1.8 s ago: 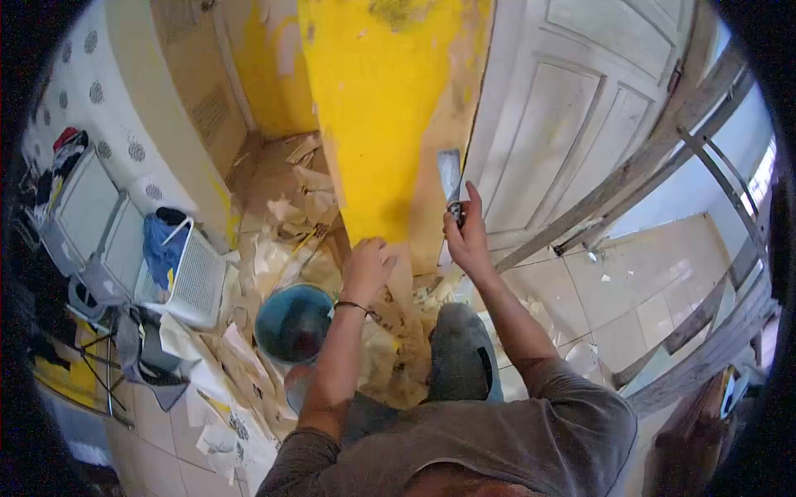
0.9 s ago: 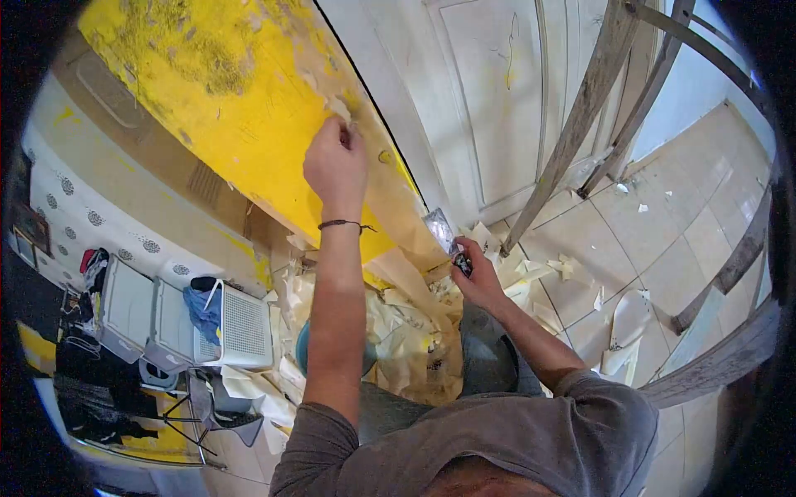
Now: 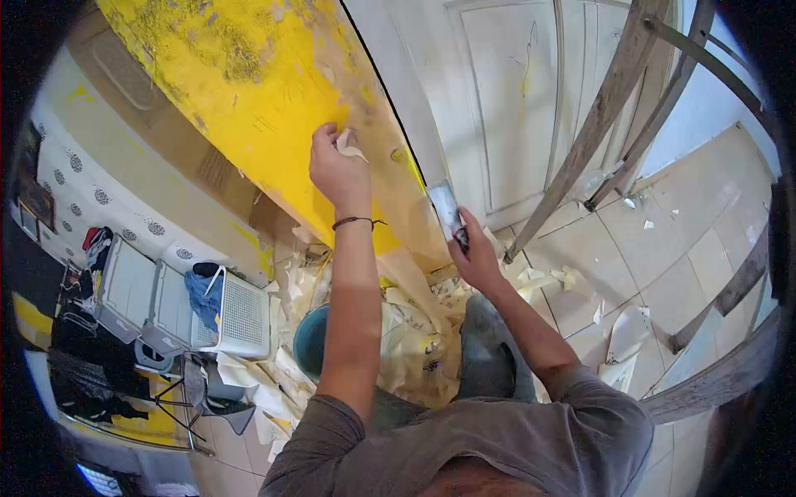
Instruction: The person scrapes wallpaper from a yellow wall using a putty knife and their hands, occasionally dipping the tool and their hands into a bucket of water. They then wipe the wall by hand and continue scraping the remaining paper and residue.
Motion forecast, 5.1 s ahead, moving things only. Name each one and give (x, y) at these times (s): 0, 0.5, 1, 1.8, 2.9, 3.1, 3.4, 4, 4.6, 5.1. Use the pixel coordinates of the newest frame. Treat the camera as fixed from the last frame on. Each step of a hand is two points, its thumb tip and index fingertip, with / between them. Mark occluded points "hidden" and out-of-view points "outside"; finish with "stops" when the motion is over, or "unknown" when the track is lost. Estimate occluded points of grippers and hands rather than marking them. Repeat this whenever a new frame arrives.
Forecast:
metal putty knife: (454, 224) (418, 196) (392, 123) (392, 136) (382, 132) (345, 39) (341, 28) outside (314, 7) outside
small beige wallpaper scrap: (350, 147) (356, 136) (336, 92) (341, 169) hidden hidden hidden hidden hidden hidden
left hand: (352, 131)/(333, 127) (360, 121)/(339, 112) (336, 81)/(327, 73) (355, 167)/(341, 139) (390, 256)/(382, 231) (372, 199)/(347, 155) (353, 138)/(321, 81) (299, 46)/outside (221, 72)/(175, 37) (236, 86)/(176, 57)
right hand: (452, 245)/(460, 214) (420, 223)/(425, 191) (406, 157)/(399, 118) (392, 171)/(391, 130) (381, 163)/(378, 120) (345, 74)/(344, 31) (343, 60)/(338, 18) outside (321, 42)/outside outside

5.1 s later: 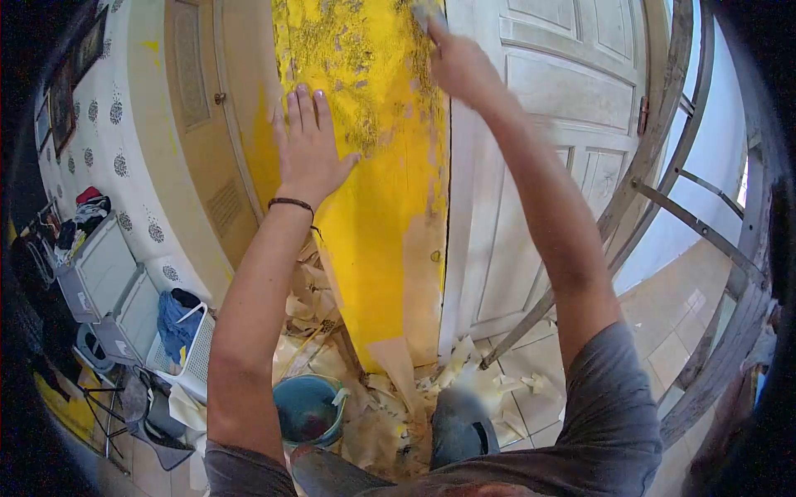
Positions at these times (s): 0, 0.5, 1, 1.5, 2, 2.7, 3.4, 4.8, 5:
metal putty knife: (432, 26) (444, 212) (453, 65) (446, 140) (444, 119) (452, 35) (484, 140) (477, 151) (476, 150)
left hand: (349, 150)/(318, 92) (409, 132)/(406, 80) (421, 147)/(408, 87) unknown
right hand: (439, 57)/(432, 36) (439, 238)/(445, 204) (453, 92)/(458, 62) (449, 171)/(453, 136) (450, 151)/(453, 111) (458, 53)/(450, 27) (481, 170)/(487, 131) (460, 175)/(486, 140) (459, 177)/(484, 143)

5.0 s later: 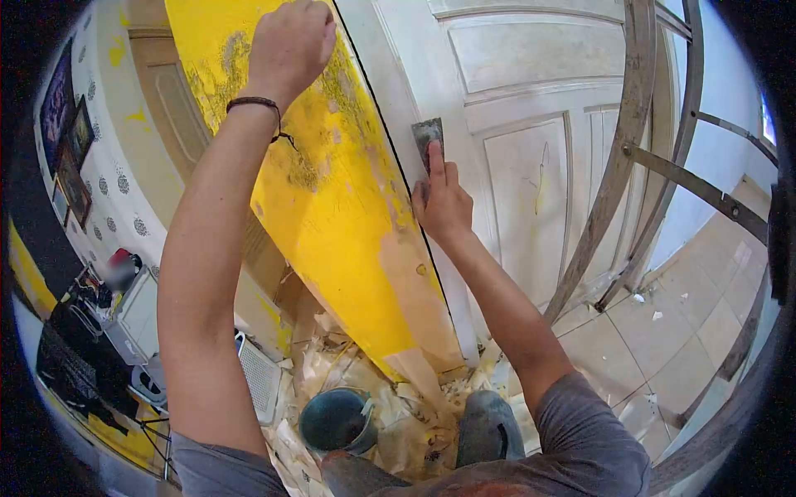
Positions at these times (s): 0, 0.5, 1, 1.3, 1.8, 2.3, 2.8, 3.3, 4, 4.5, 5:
metal putty knife: (432, 154) (430, 157) (427, 158) (376, 166) (351, 138) (359, 206) (343, 221) (322, 192) (285, 145) (308, 180) (272, 98)
left hand: (332, 27)/(323, 23) (336, 125)/(335, 106) (346, 181)/(345, 173) (362, 242)/(367, 223) (354, 232)/(351, 221) (418, 394)/(415, 391) (419, 480)/(417, 472) (423, 465)/(424, 454) (426, 436)/(425, 418) (380, 353)/(376, 333) (339, 265)/(297, 214)
right hand: (420, 188)/(437, 144) (422, 188)/(434, 144) (420, 188)/(425, 145) (386, 197)/(372, 156) (363, 178)/(351, 138) (366, 233)/(354, 196) (342, 237)/(336, 199) (315, 206)/(318, 172) (276, 146)/(280, 122) (299, 187)/(292, 149) (266, 105)/(263, 79)

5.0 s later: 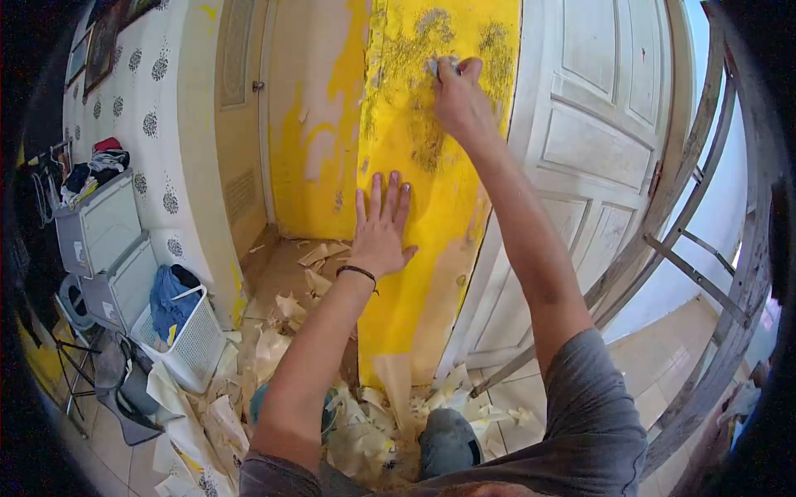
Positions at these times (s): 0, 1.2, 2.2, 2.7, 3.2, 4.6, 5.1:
metal putty knife: (445, 81) (429, 37) (418, 175) (395, 147) (387, 127) (453, 74) (414, 110)
right hand: (440, 83)/(446, 61) (420, 37)/(427, 24) (399, 149)/(411, 117) (390, 170)/(394, 137) (378, 136)/(382, 108) (440, 68)/(443, 52) (406, 107)/(408, 85)

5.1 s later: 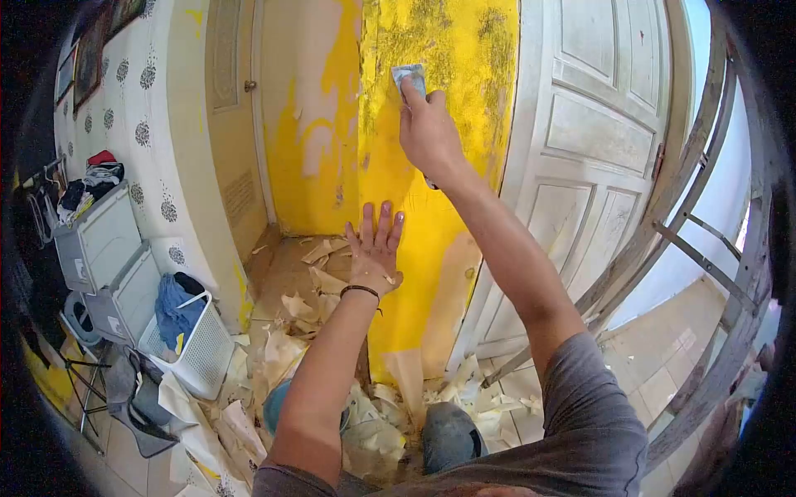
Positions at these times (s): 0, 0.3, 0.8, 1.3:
metal putty knife: (414, 102) (428, 94) (480, 162) (497, 149)
right hand: (406, 99)/(406, 76) (419, 94)/(424, 71) (469, 164)/(473, 139) (491, 157)/(497, 134)

